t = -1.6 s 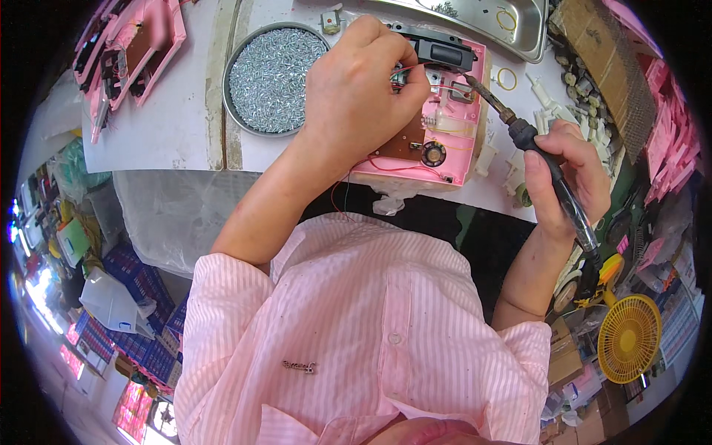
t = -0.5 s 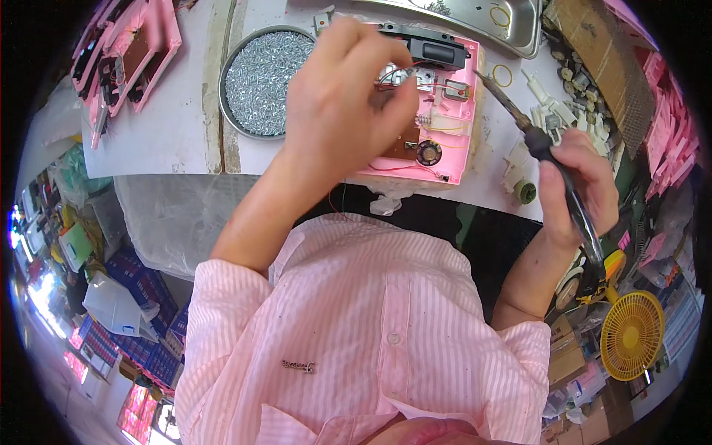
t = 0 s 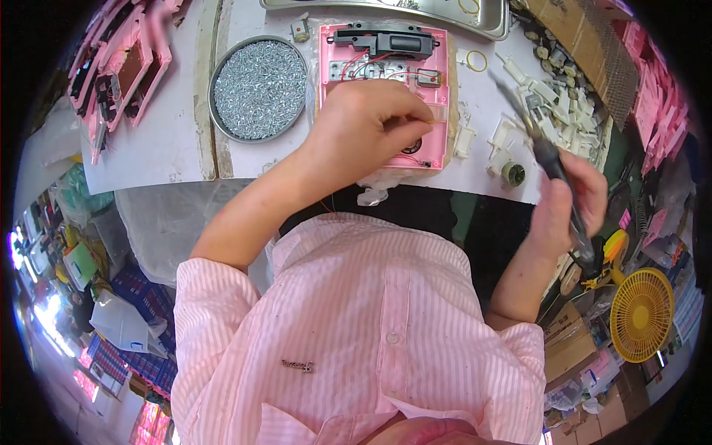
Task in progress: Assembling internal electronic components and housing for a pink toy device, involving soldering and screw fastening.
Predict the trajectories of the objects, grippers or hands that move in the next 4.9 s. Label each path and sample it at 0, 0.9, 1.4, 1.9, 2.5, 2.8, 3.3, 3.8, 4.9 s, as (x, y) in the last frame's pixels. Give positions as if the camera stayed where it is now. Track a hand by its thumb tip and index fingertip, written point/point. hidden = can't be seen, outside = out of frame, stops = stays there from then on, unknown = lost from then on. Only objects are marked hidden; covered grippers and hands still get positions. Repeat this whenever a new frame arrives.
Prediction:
black soldering iron: (548, 156) (524, 125) (458, 80) (520, 170) (480, 177) (477, 176) (511, 180) (487, 181) (623, 259)
left hand: (418, 125)/(418, 117) (406, 122)/(408, 115) (402, 120)/(404, 113) (403, 127)/(403, 119) (404, 128)/(401, 121) (403, 129)/(399, 121) (402, 136)/(408, 126) (401, 143)/(409, 130) (391, 138)/(400, 129)
right hand: (535, 175)/(556, 146) (478, 156)/(514, 118) (427, 121)/(442, 77) (511, 184)/(527, 164) (477, 187)/(485, 170) (476, 184)/(482, 167) (508, 193)/(519, 175) (485, 194)/(493, 175) (624, 262)/(628, 264)

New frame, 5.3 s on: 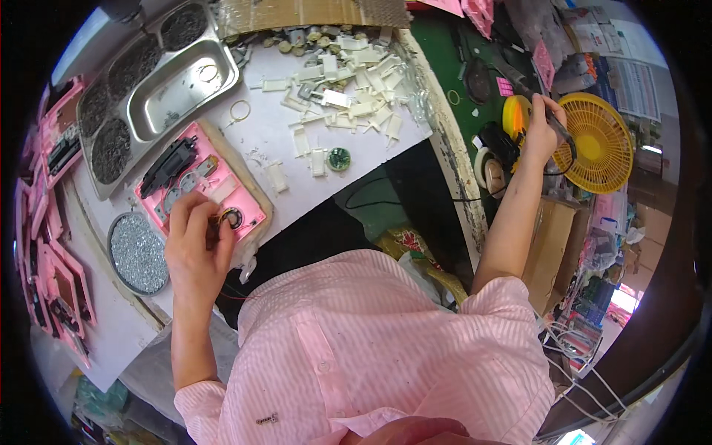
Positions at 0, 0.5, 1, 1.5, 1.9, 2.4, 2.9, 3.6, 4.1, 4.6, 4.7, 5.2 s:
pink plastic back cover: hidden hidden hidden hidden hidden hidden outside (412, 19) (385, 43) (260, 305) (235, 315) (270, 281)
left hand: (224, 219)/(219, 208) (222, 216)/(220, 196) (204, 177)/(201, 163) (198, 194)/(193, 186) (205, 201)/(194, 176) (220, 251)/(217, 177) (186, 216)/(174, 176) (176, 189)/(167, 182) (200, 166)/(204, 159) (173, 172)/(172, 161) (168, 172)/(167, 161) (177, 193)/(176, 186)
right hand: (541, 100)/(545, 103) (300, 194)/(291, 173) (251, 198)/(243, 177) (221, 154)/(237, 144) (226, 165)/(234, 149) (446, 7)/outside (515, 23)/(523, 11) (449, 67)/(459, 39) (435, 91)/(444, 58) (323, 293)/(300, 286) (302, 297)/(274, 297) (362, 255)/(324, 243)

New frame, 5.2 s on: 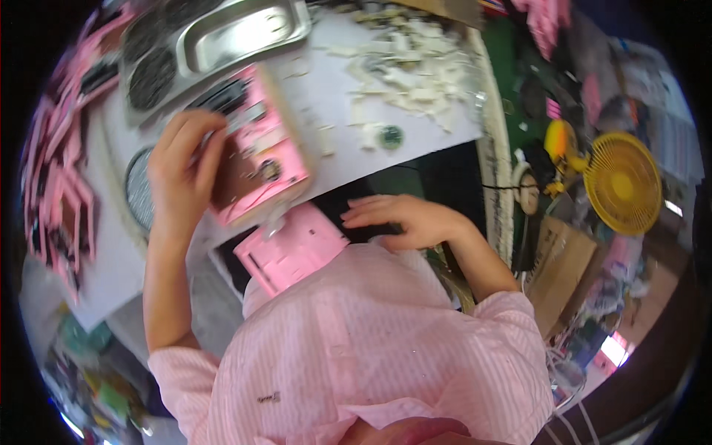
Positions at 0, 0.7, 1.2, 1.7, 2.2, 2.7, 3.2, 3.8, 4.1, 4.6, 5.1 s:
black soldering iron: hidden (595, 169) (383, 113) (339, 119) (334, 122) (342, 121) (358, 115) (594, 167) (586, 138) hidden hidden
left hand: (217, 135)/(218, 127) (244, 120)/(237, 113) (259, 117)/(255, 108) (259, 117)/(254, 108) (259, 117)/(255, 108) (259, 116)/(254, 109) (259, 117)/(254, 110) (250, 115)/(246, 108) (248, 117)/(244, 109) (257, 116)/(253, 107) (251, 118)/(248, 109)
right hand: (389, 240)/(354, 220) (601, 168)/(596, 165) (399, 132)/(407, 109) (349, 136)/(356, 113) (345, 140)/(349, 114) (352, 140)/(356, 115) (370, 135)/(377, 110) (597, 166)/(599, 165) (579, 128)/(584, 127) (539, 115)/(536, 91) (505, 104)/(498, 83)

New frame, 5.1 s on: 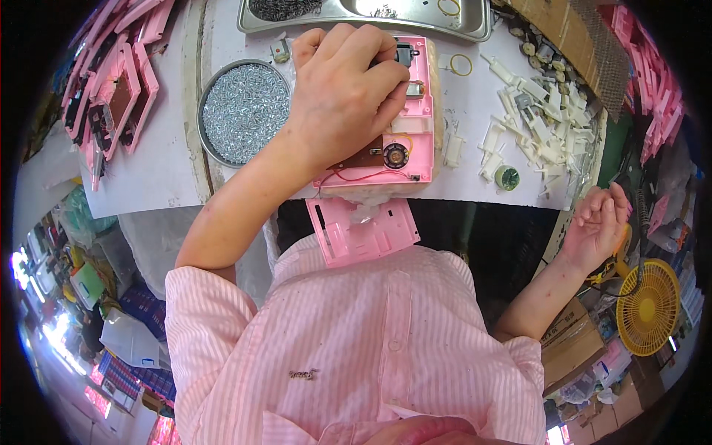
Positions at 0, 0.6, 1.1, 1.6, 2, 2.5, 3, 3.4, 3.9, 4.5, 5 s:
pink plastic back cover: (363, 231) (363, 231) (357, 230) (358, 228) (379, 233) (490, 255) (386, 95) (369, 109) (361, 112) stops
left hand: (397, 88)/(401, 79) (366, 104)/(374, 92) (369, 154)/(401, 100) (353, 155)/(390, 94) (327, 134)/(355, 93) (388, 166)/(407, 143) (339, 152)/(297, 72) (332, 153)/(306, 97) (264, 120)/(252, 106) (297, 117)/(278, 122) (377, 163)/(371, 158)
right hand: (608, 202)/(611, 181) (546, 201)/(551, 184) (404, 250)/(385, 234) (403, 250)/(384, 231) (437, 244)/(426, 235) (548, 244)/(532, 228) (442, 157)/(467, 100) (408, 160)/(420, 97) (591, 15)/outside unknown

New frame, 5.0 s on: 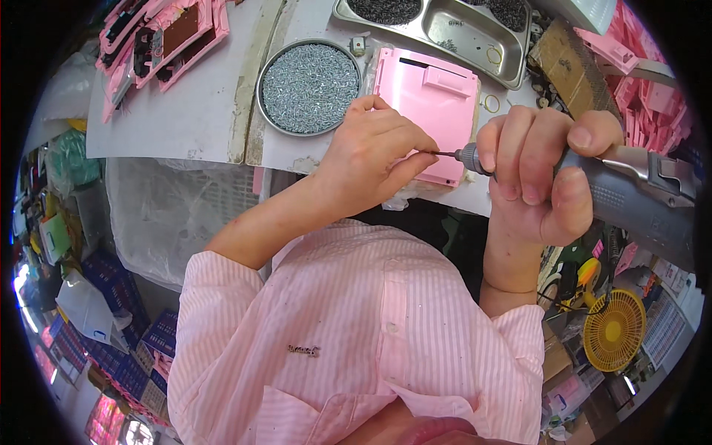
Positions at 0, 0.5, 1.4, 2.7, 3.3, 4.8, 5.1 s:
gray electric screwdriver: (601, 189) (602, 196) (590, 242) (597, 152) (592, 186) (550, 134) (545, 117)
left hand: (424, 160)/(424, 153) (322, 89)/(314, 78) (443, 188)/(447, 177) (397, 134)/(387, 127) (424, 148)/(423, 135) (410, 178)/(390, 151) (398, 165)/(379, 136)
right hand: (571, 189)/(579, 128) (562, 185)/(574, 145) (551, 248)/(566, 208) (560, 139)/(571, 113) (578, 190)/(578, 145) (572, 188)/(550, 111) (568, 149)/(539, 82)

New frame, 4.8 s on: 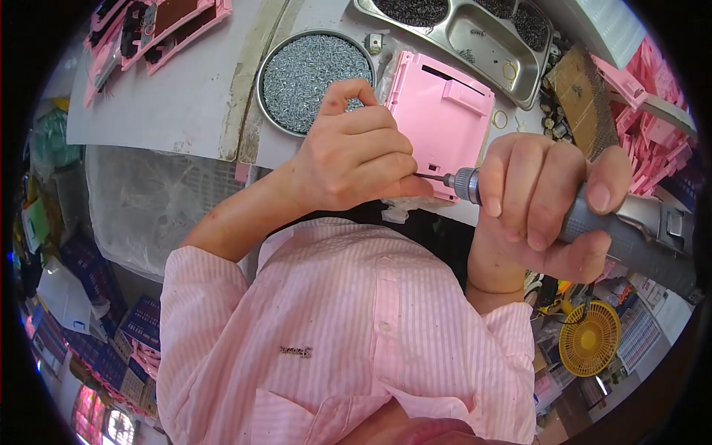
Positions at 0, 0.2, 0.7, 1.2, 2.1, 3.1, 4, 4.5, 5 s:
pink toy housing with electronics: (437, 127) (437, 127) (437, 127) (437, 127) (437, 127) (437, 127) (437, 127) (445, 138) (210, 207)
pink plastic back cover: (441, 125) (441, 125) (441, 125) (441, 125) (441, 125) (441, 125) (441, 125) (448, 137) (209, 206)
gray electric screwdriver: (595, 220) (597, 205) (555, 30) (570, 38) (553, 141) (526, 71) (505, 229) (611, 308) (638, 294)
left hand: (422, 197)/(407, 167) (412, 181)/(397, 149) (331, 91)/(328, 83) (342, 72)/(336, 63) (385, 132)/(387, 120) (366, 111)/(347, 107) (316, 131)/(341, 83) (486, 108)/(501, 89) (199, 218)/(202, 217)
right hand: (600, 271)/(602, 200) (605, 237)/(603, 174) (493, 5)/outside (507, 6)/outside (573, 171)/(547, 81) (437, 65)/(443, 35) (406, 227)/(430, 183) (571, 358)/(590, 322) (637, 337)/(647, 289)

